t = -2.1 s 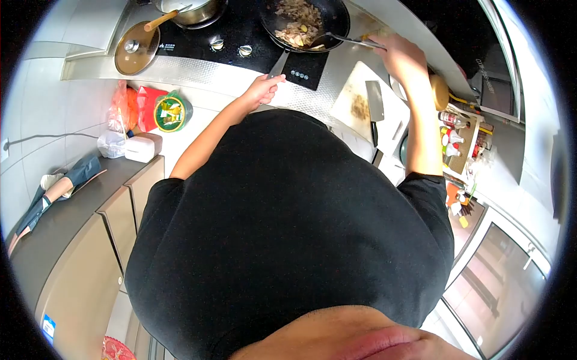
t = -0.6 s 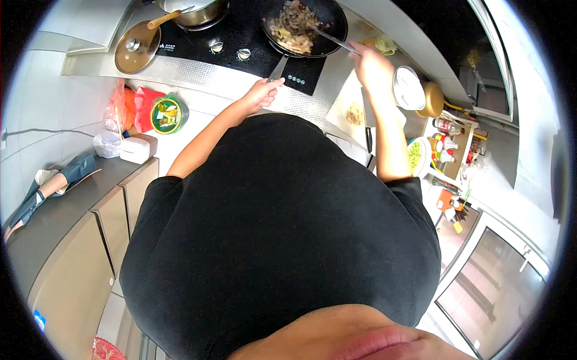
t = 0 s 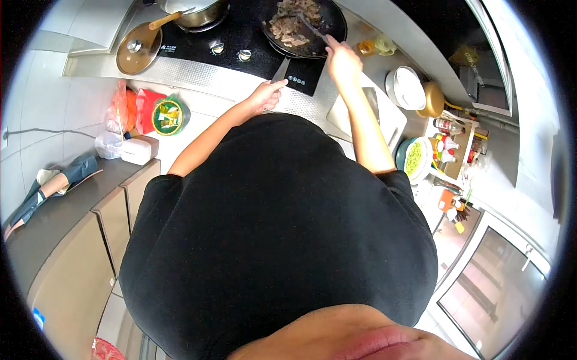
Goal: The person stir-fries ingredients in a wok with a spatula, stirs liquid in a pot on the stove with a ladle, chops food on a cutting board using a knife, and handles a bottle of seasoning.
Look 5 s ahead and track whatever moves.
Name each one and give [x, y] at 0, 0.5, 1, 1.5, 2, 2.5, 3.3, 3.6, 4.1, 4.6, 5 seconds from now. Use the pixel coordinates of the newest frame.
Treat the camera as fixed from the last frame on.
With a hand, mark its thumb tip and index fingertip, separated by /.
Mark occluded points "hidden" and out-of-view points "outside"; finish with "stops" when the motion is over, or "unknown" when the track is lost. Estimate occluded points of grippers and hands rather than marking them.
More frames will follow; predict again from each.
metal spatula: [317, 32] [321, 38] [311, 33] [318, 26] [349, 50] [338, 44] [325, 44] [328, 28] [343, 43] [343, 44] [341, 53]
left hand: [287, 81]/[275, 89] [285, 82]/[280, 88] [283, 88]/[282, 89] [282, 86]/[280, 90] [280, 86]/[278, 91] [284, 86]/[280, 92] [291, 84]/[291, 90] [292, 85]/[292, 92] [294, 87]/[290, 91] [290, 88]/[288, 93] [268, 84]/[271, 89]
right hand: [331, 47]/[333, 36] [331, 54]/[329, 40] [323, 50]/[323, 36] [342, 48]/[338, 33] [378, 65]/[372, 54] [360, 63]/[358, 51] [355, 63]/[346, 50] [350, 52]/[346, 41] [367, 65]/[361, 51] [364, 69]/[360, 52] [368, 75]/[361, 59]

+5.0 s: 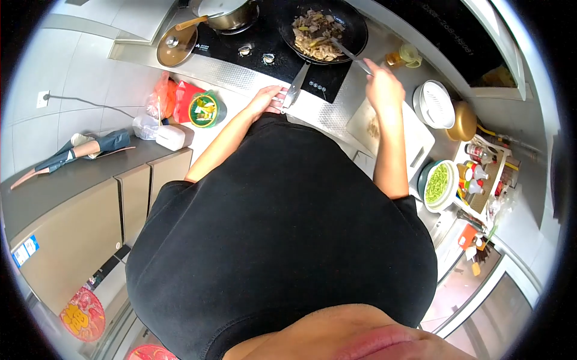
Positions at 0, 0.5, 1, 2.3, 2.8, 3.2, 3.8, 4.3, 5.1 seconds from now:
metal spatula: [352, 57] [344, 53] [317, 47] stops
ladle with wooden handle: [197, 21] [197, 21] [197, 21] [209, 15] [212, 10] [208, 15] [216, 10] stops
silver stove knob: [245, 50] [243, 50] [237, 50] [230, 47] stops
left hand: [280, 85]/[286, 90] [244, 56]/[239, 47] [236, 59]/[235, 50] [213, 68]/[218, 67] [216, 70]/[220, 69] [217, 70]/[221, 69] [218, 70]/[222, 69] [223, 71]/[227, 70] [224, 73]/[228, 71]
right hand: [373, 77]/[367, 61] [345, 81]/[356, 65] [206, 38]/[210, 17] [192, 16]/[201, 16] [197, 14]/[208, 13] [196, 19]/[206, 19] [202, 15]/[211, 14] stops

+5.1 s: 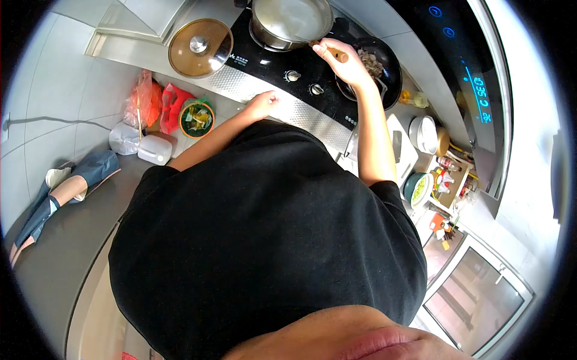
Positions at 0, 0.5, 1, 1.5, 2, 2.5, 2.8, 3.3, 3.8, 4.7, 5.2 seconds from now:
metal spatula: [380, 105] [380, 105] [380, 105] [380, 105] [380, 105] [380, 105] [380, 105] [380, 105] [380, 105] [395, 120] [408, 120]
ladle with wooden handle: [323, 47] [318, 48] [319, 47] [338, 45] [328, 49] [319, 50] [321, 45] [337, 47] [308, 54] [318, 60] [318, 60]
black wok: [374, 72] [374, 72] [374, 72] [374, 72] [374, 72] [374, 72] [374, 72] [374, 72] [374, 72] [387, 88] [390, 92]
left hand: [277, 102]/[280, 100] [278, 104]/[280, 101] [278, 105]/[280, 103] [277, 105]/[279, 103] [276, 105]/[278, 103] [276, 105]/[277, 103] [277, 105]/[278, 102] [275, 105]/[277, 103] [279, 106]/[282, 103] [359, 140]/[356, 142] [363, 138]/[359, 140]
right hand: [315, 48]/[326, 56] [306, 51]/[316, 52] [318, 44]/[318, 54] [345, 49]/[341, 58] [318, 56]/[326, 55] [308, 51]/[317, 51] [323, 39]/[323, 52] [348, 48]/[340, 55] [295, 68]/[301, 66] [386, 139]/[393, 132] [401, 128]/[403, 124]

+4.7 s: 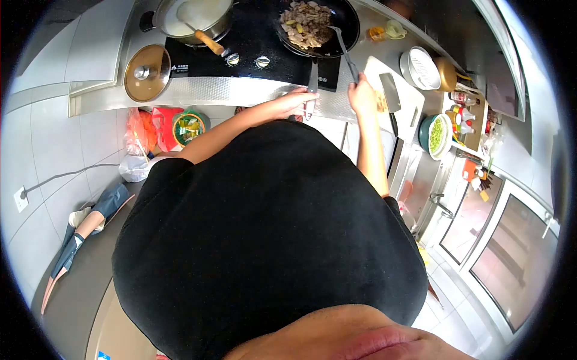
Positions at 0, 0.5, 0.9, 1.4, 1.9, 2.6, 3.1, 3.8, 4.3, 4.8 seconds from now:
metal spatula: [347, 56] [357, 48] [353, 51] [378, 55] [379, 62] [355, 51] [351, 26] [364, 44] [371, 45] [362, 38]
black wok: [317, 24] [331, 29] [339, 35] [343, 37] [345, 38] [344, 37] [343, 35] [335, 32] stops
right hand: [353, 83]/[360, 73] [361, 63]/[364, 58] [356, 60]/[356, 51] [380, 58]/[380, 51] [380, 63]/[378, 54] [355, 55]/[354, 46] [348, 32]/[349, 24] [358, 42]/[358, 38] [376, 44]/[374, 38] [361, 41]/[362, 36]

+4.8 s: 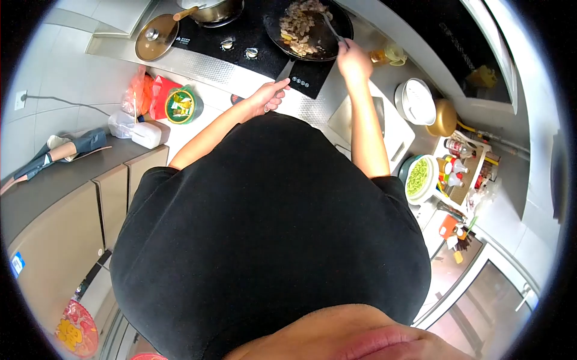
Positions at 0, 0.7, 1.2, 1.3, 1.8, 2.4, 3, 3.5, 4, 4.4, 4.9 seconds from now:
metal spatula: [334, 33] [341, 45] [349, 55] [358, 57] [326, 38] [342, 40] [337, 30] [323, 21] [335, 42] [320, 49] [316, 63]
left hand: [287, 81]/[288, 90] [287, 80]/[285, 89] [287, 80]/[285, 89] [286, 80]/[285, 88] [286, 80]/[286, 89] [287, 79]/[285, 89] [288, 81]/[287, 89] [288, 81]/[286, 89] [285, 81]/[278, 88] [286, 81]/[282, 89] [274, 89]/[270, 80]
right hand: [341, 43]/[346, 40] [348, 58]/[352, 53] [363, 66]/[366, 59] [373, 69]/[376, 62] [333, 51]/[337, 44] [351, 50]/[355, 47] [344, 41]/[348, 36] [332, 35]/[335, 28] [343, 51]/[348, 48] [325, 58]/[332, 53] [322, 79]/[334, 74]

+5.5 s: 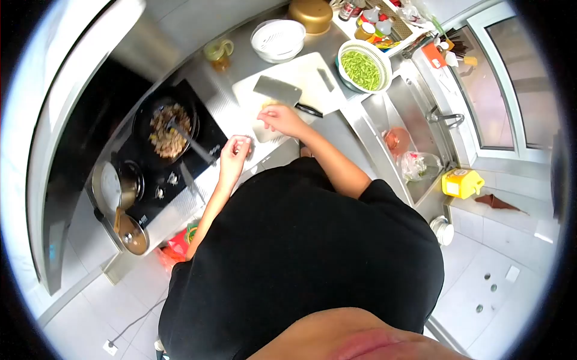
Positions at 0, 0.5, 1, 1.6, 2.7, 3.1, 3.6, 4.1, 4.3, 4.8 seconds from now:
seasoning bottle with red and yellow label: [369, 17] [369, 17] [366, 14] [370, 7] [201, 136] [188, 135] [180, 135] [160, 116] [164, 102] [188, 99]
left hand: [249, 141]/[249, 141] [341, 65]/[342, 69] [334, 69]/[337, 74] [327, 75]/[330, 80] [216, 157]/[188, 137] [194, 180]/[179, 166] [194, 191]/[181, 181] [194, 189]/[182, 180] [192, 187]/[181, 178] [192, 183]/[182, 175]
right hand: [261, 118]/[260, 120] [368, 21]/[367, 19] [365, 8]/[364, 9] [374, 7]/[370, 8] [213, 173]/[202, 128] [200, 158]/[185, 123] [197, 148]/[177, 122] [174, 129]/[158, 103] [175, 117]/[163, 88] [198, 117]/[191, 87]

